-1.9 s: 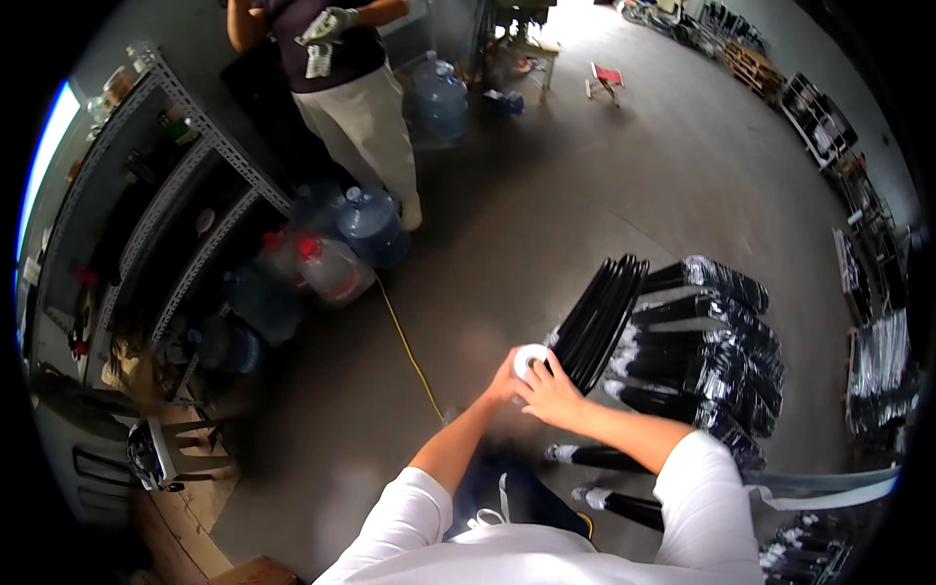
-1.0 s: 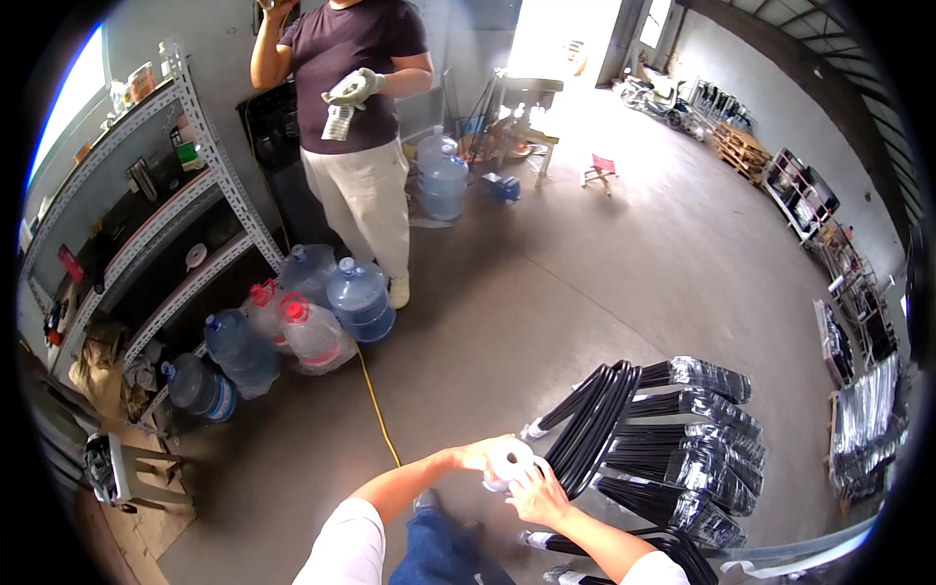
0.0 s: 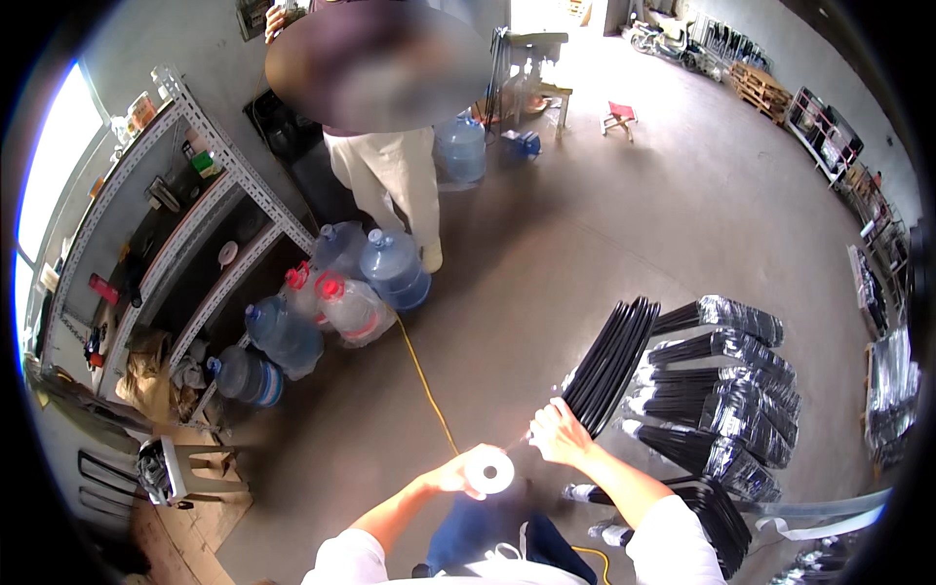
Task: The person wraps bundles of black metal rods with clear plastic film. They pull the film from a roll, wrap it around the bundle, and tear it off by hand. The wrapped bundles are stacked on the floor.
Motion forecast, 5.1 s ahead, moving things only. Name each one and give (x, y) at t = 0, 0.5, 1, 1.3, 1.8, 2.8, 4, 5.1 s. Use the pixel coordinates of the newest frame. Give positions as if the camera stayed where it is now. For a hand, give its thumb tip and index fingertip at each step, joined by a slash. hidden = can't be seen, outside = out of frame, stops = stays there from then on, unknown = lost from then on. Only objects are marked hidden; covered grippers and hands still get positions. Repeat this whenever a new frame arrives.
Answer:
roll of clear plastic film: (490, 471) (524, 487) (551, 497) (558, 490) (581, 478) (627, 421) (547, 416) (522, 434)
bundle of bent black metal rods: (607, 366) (608, 372) (612, 380) (612, 380) (613, 376) (605, 375) (597, 379) (553, 385)
left hand: (484, 500)/(504, 456) (526, 513)/(533, 468) (549, 522)/(556, 475) (560, 513)/(563, 473) (565, 428)/(602, 421) (564, 411)/(597, 428) (543, 442)/(559, 389) (541, 445)/(520, 426)
right hand: (532, 441)/(538, 428) (548, 438)/(552, 424) (578, 467)/(612, 438) (542, 516)/(590, 464) (582, 491)/(593, 454) (620, 426)/(634, 396) (559, 418)/(553, 398) (559, 414)/(538, 415)

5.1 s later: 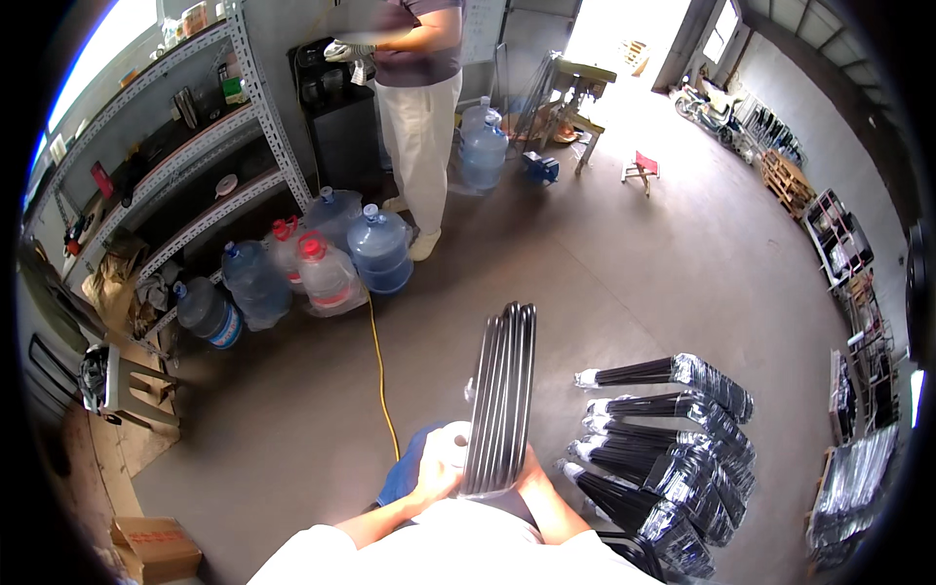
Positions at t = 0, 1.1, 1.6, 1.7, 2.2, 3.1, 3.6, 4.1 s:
roll of clear plastic film: (456, 443) (501, 408) (480, 403) (460, 415) (515, 480) (578, 456) (514, 429) (490, 446)
bundle of bent black metal rods: (502, 399) (549, 411) (549, 403) (550, 399) (536, 380) (586, 403) (594, 438) (594, 438)
left hand: (473, 460)/(456, 434) (500, 429)/(491, 390) (481, 431)/(463, 389) (466, 443)/(446, 400) (503, 501)/(506, 454) (511, 439)/(514, 418) (501, 462)/(494, 435) (483, 477)/(502, 431)
right hand: (500, 431)/(477, 427) (564, 446)/(564, 438) (487, 438)/(494, 433) (491, 436)/(497, 430) (477, 414)/(482, 406) (557, 466)/(587, 440) (518, 454)/(516, 404) (511, 426)/(494, 418)

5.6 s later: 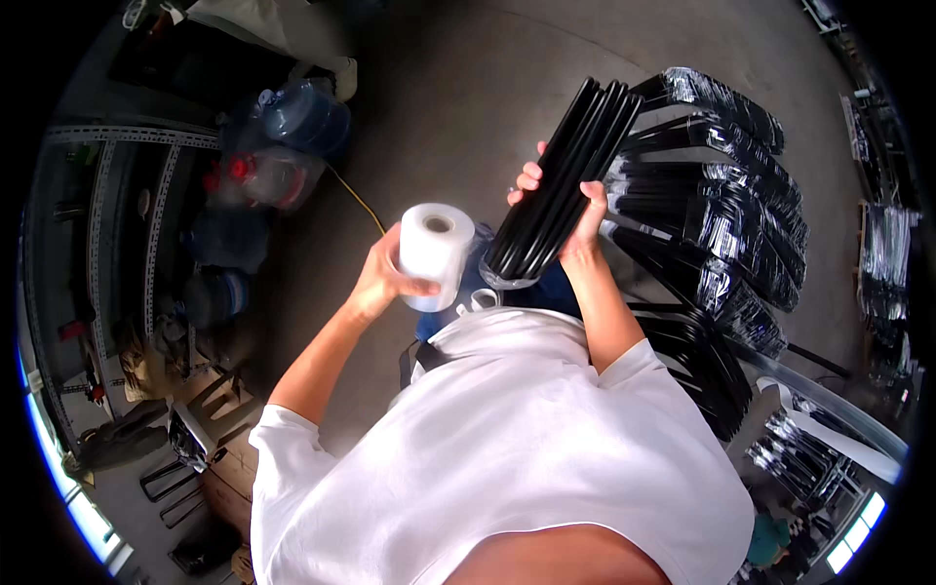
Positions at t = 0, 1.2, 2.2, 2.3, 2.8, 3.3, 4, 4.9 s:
roll of clear plastic film: (434, 253) hidden (554, 205) (561, 211) (643, 242) (498, 171) (623, 163) (503, 143)
bundle of bent black metal rods: (563, 183) (582, 204) (577, 119) (577, 119) (578, 184) (553, 184) (563, 224) (563, 170)
left hand: (438, 293)/(434, 228) (535, 259)/(535, 258) (557, 229)/(506, 193) (557, 220)/(523, 198) (596, 148)/(626, 184) (503, 144)/(498, 147) (605, 141)/(645, 161) (519, 92)/(520, 111)
right hand: (590, 183)/(545, 149) (590, 246)/(583, 234) (582, 213)/(578, 195) (574, 200)/(566, 185) (655, 226)/(624, 212) (514, 178)/(502, 182) (647, 129)/(619, 129) (525, 185)/(517, 185)

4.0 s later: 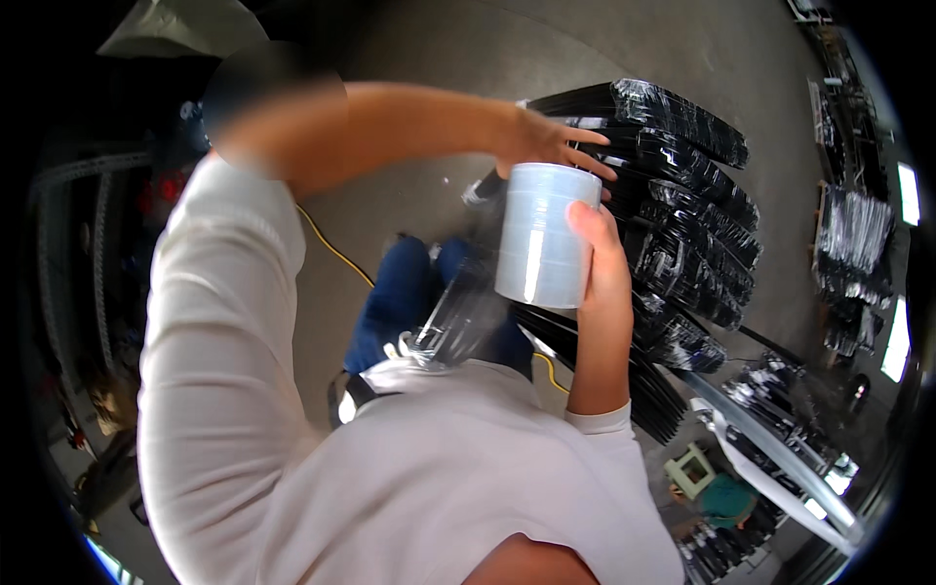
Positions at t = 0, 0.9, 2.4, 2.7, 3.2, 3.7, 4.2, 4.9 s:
roll of clear plastic film: (547, 235) (423, 167) (412, 130) (430, 109) (560, 99) (594, 130) (530, 163) (461, 202)
bundle of bent black metal rods: (483, 278) (481, 226) (455, 241) (470, 239) (470, 239) (513, 232) (473, 266) (472, 292)
left hand: (536, 175)/(581, 200) (430, 140)/(437, 144) (424, 110)/(429, 118) (447, 92)/(436, 108) (578, 105)/(510, 79) (560, 158)/(570, 159) (543, 132)/(544, 146) (544, 172)/(544, 173)
right hand: (580, 203)/(549, 184) (453, 198)/(444, 199) (447, 161)/(434, 159) (475, 168)/(459, 173) (577, 77)/(546, 77) (631, 117)/(582, 112) (529, 208)/(506, 200) (483, 196)/(461, 198)

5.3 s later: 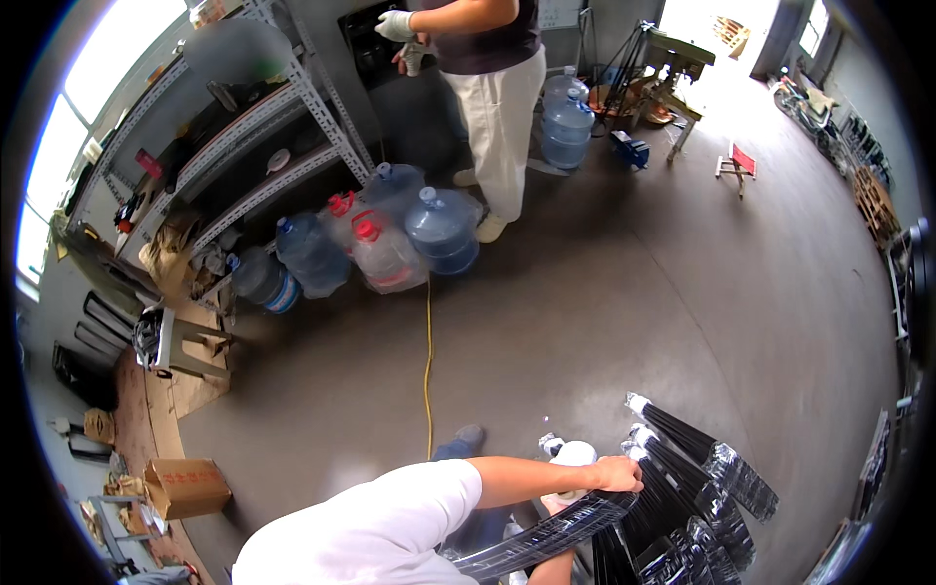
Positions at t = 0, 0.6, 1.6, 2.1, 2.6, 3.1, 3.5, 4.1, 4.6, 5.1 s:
roll of clear plastic film: (572, 465) (574, 480) (580, 480) (567, 492) (577, 461) (615, 448) (622, 447) (633, 446) (633, 442) (644, 444)
bundle of bent black metal rods: (550, 538) (562, 548) (571, 556) (569, 549) (569, 549) (563, 540) (553, 532) (544, 534) (533, 539) (553, 535)
left hand: (639, 488)/(636, 484) (643, 501)/(634, 494) (635, 476)/(629, 466) (578, 477)/(562, 488) (593, 458)/(581, 465) (635, 443)/(614, 448) (647, 450)/(611, 430) (612, 513)/(608, 463) (601, 525)/(629, 487) (604, 526)/(632, 490)
right hand: (592, 482)/(577, 471) (600, 488)/(586, 475) (606, 486)/(591, 475) (592, 486)/(578, 475) (629, 516)/(629, 507) (636, 456)/(629, 468) (648, 434)/(631, 431) (660, 430)/(647, 422) (659, 432)/(649, 424) (668, 435)/(654, 426)

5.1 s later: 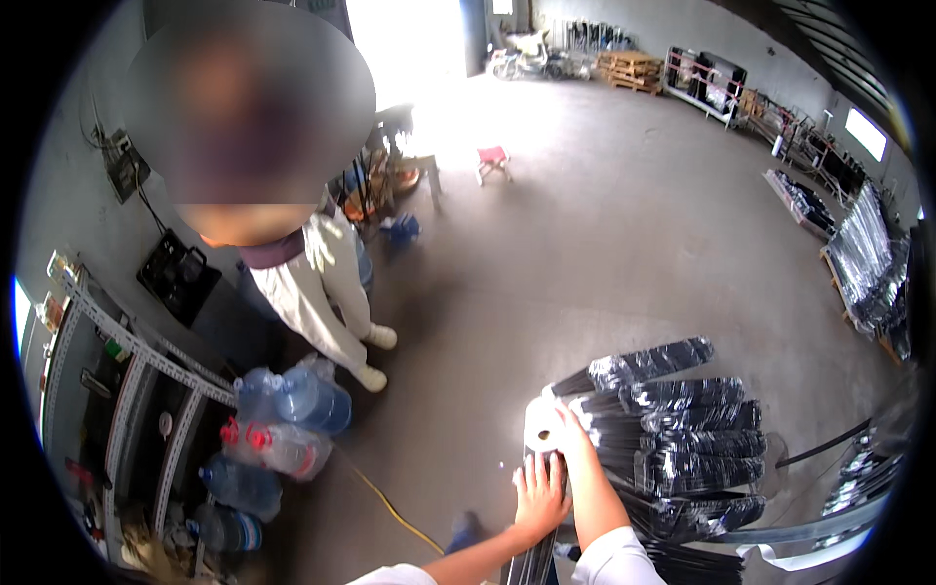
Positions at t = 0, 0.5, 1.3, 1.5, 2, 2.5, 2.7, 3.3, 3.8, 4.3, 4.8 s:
roll of clear plastic film: (544, 424) (542, 430) (541, 430) (520, 433) (528, 432) (527, 432) (528, 429) hidden hidden (474, 500) (461, 465)
bundle of bent black metal rods: (535, 534) (530, 558) (526, 555) (516, 549) (518, 544) (512, 549) (508, 546) (511, 536) (501, 533) (500, 522) (503, 540)
left hand: (565, 497)/(550, 460) (566, 501)/(552, 462) (562, 502)/(547, 463) (554, 503)/(537, 464) (553, 502)/(535, 465) (548, 504)/(531, 464) (540, 503)/(524, 463) (506, 451)/(519, 447) (492, 474)/(507, 477) (496, 484)/(518, 492) (444, 450)/(472, 452)
right hand: (552, 403)/(539, 408) (555, 407)/(543, 410) (553, 409)/(540, 411) (541, 411)/(528, 412) (539, 409)/(527, 412) (537, 408)/(523, 411) (538, 408)/(527, 410) (534, 485)/(514, 487) (509, 486)/(496, 485) (516, 484)/(509, 481) (474, 462)/(480, 462)

